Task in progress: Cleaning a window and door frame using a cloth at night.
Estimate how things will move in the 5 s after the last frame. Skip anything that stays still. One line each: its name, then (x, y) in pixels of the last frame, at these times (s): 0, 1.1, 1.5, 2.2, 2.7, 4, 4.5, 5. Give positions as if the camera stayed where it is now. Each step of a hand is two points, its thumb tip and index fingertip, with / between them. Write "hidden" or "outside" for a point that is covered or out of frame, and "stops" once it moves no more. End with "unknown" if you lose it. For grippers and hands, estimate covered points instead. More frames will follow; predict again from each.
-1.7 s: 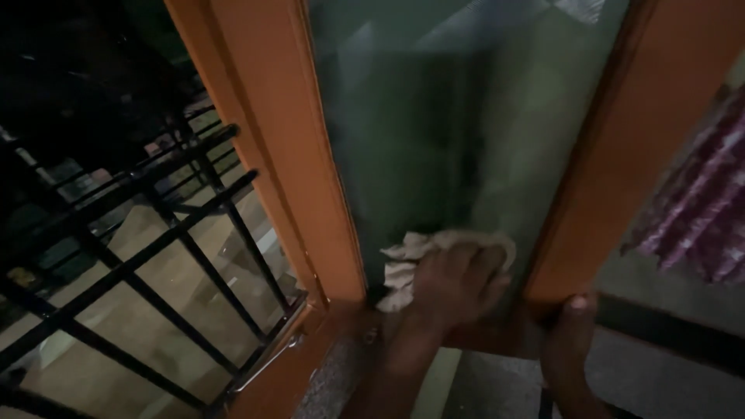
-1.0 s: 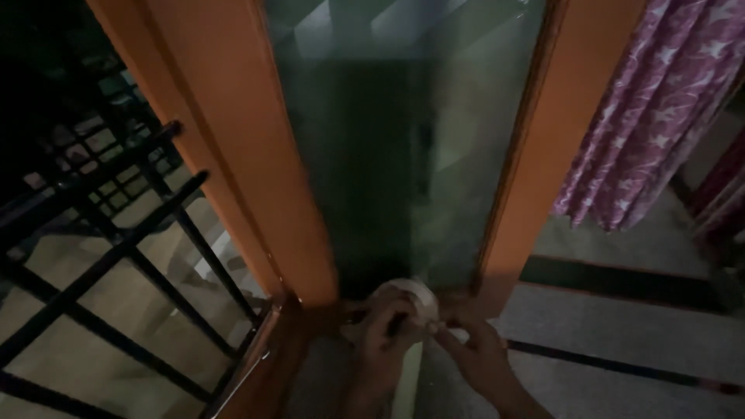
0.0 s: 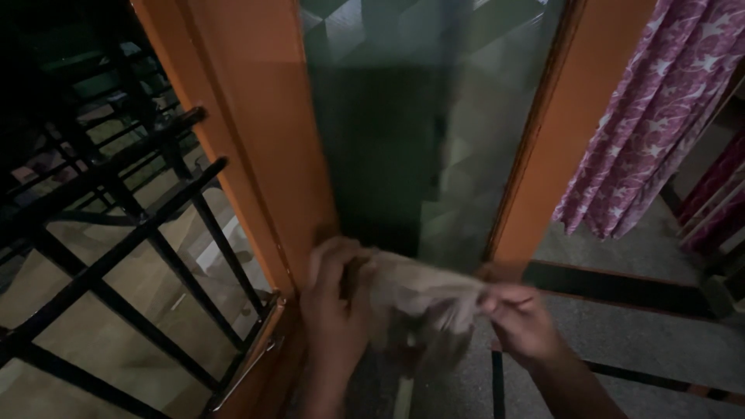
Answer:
beige cleaning cloth: (421, 305) (494, 36) (409, 120) (400, 132) (395, 140) outside outside outside
left hand: (367, 264)/(361, 251) (317, 216)/(325, 173) (318, 205)/(317, 168) (324, 193)/(314, 158) (330, 191)/(316, 155) (349, 189)/(346, 185) (350, 188)/(347, 185) (351, 193)/(351, 190)
right hand: (492, 305)/(480, 316) outside (361, 143)/(331, 107) unknown

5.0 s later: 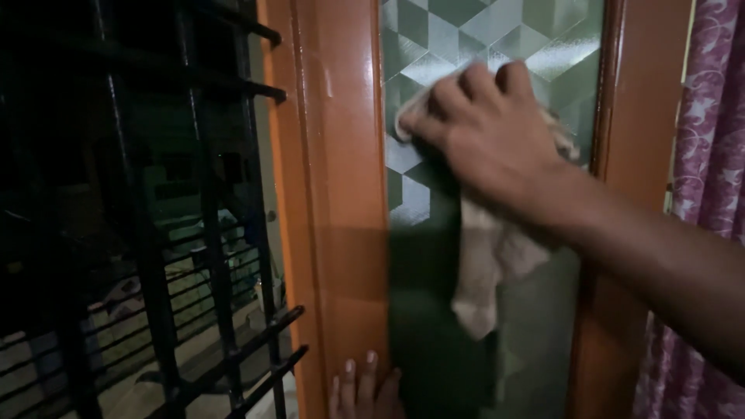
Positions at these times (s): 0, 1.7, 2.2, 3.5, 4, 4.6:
beige cleaning cloth: (487, 209) (425, 328) (404, 376) (401, 346) (415, 308) (440, 308)
left hand: (396, 386)/(397, 382) (408, 399)/(410, 386) (437, 261)/(444, 229) (430, 167)/(444, 140) (380, 151)/(393, 128) (428, 164)/(449, 141)
right hand: (454, 151)/(409, 116) (440, 236)/(450, 194) (436, 266)/(418, 211) (455, 195)/(435, 170) (469, 228)/(455, 233) (449, 166)/(430, 177)

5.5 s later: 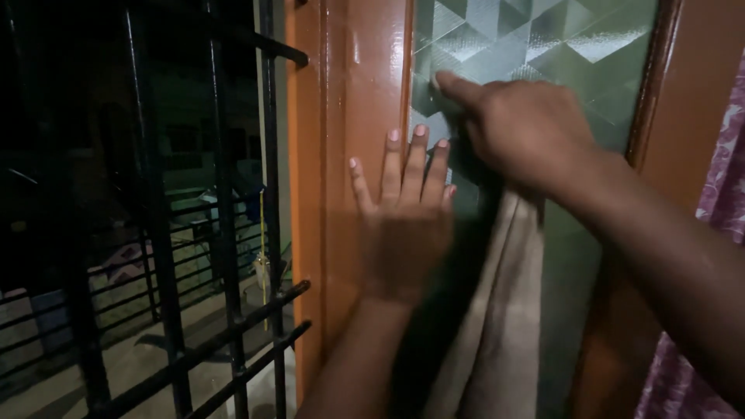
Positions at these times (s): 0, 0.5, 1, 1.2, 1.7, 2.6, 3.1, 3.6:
beige cleaning cloth: (503, 297) (519, 295) (515, 295) (511, 308) (519, 314) (544, 269) (529, 248) (443, 261)
left hand: (451, 186)/(440, 142) (449, 186)/(437, 141) (448, 189)/(437, 145) (448, 188)/(437, 146) (452, 190)/(439, 148) (448, 191)/(438, 149) (441, 188)/(428, 151) (421, 194)/(396, 157)
right hand: (469, 118)/(447, 84) (472, 119)/(442, 78) (490, 125)/(441, 81) (482, 133)/(438, 84) (488, 137)/(444, 83) (525, 62)/(483, 4) (505, 32)/outside (435, 123)/(443, 70)

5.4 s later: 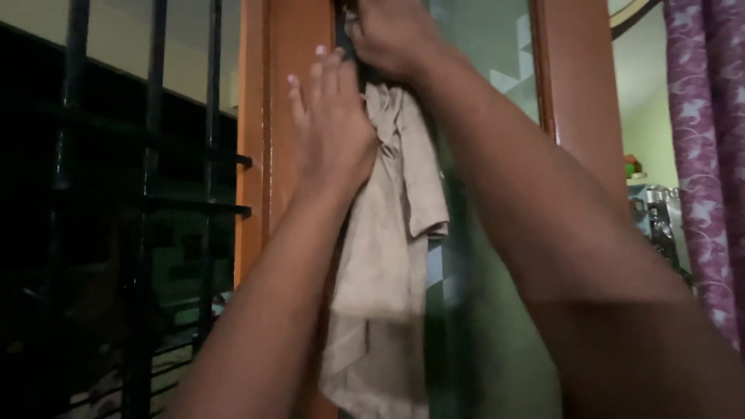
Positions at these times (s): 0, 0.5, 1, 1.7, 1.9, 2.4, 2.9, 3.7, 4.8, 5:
beige cleaning cloth: (384, 233) (404, 202) (455, 182) (541, 237) (530, 257) (539, 312) outside (547, 327) hidden hidden
left hand: (356, 114)/(357, 63) (343, 107)/(359, 42) (349, 114)/(359, 52) (359, 158)/(383, 111) (366, 179)/(382, 132) (356, 219)/(372, 168) (366, 236)/(371, 204) (383, 257)/(380, 217) outside outside
right hand: (351, 20)/(351, 0) outside outside (460, 67)/(517, 2) (455, 109)/(521, 45) (470, 271)/(528, 220) outside (528, 138)/(543, 146) unknown

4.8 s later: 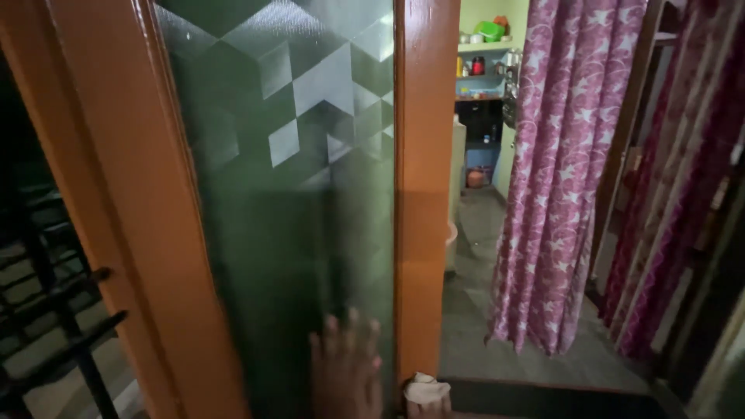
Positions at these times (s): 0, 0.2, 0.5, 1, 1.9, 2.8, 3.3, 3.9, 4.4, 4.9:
beige cleaning cloth: hidden hidden (413, 207) (436, 47) (447, 48) (184, 289) outside outside outside outside
wooden window shutter with patterned glass: (297, 151) (297, 151) (297, 151) (297, 151) (294, 108) (65, 106) outside outside (5, 90) (5, 90)
left hand: (376, 359)/(367, 321) (388, 384)/(378, 352) (396, 261)/(388, 221) (422, 130)/(408, 58) (443, 138)/(445, 110) (67, 176)/(95, 161) outside unknown

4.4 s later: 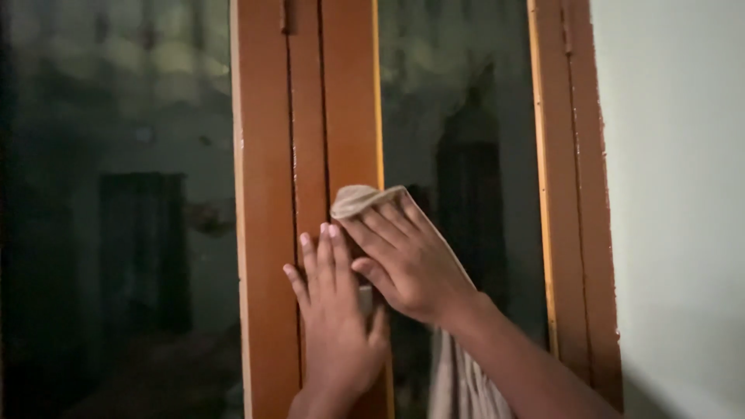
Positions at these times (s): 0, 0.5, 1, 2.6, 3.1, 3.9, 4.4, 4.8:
beige cleaning cloth: (440, 314) (439, 240) (456, 262) (579, 399) outside outside (578, 395) (545, 380)
left hand: (379, 297)/(329, 230) (363, 306)/(314, 231) (361, 305)/(319, 226) (351, 312)/(312, 241) (367, 325)/(319, 253) outside outside outside
right hand: (355, 260)/(347, 205) (360, 109)/(365, 56) (428, 71)/(454, 33) (533, 416)/(567, 393) unknown

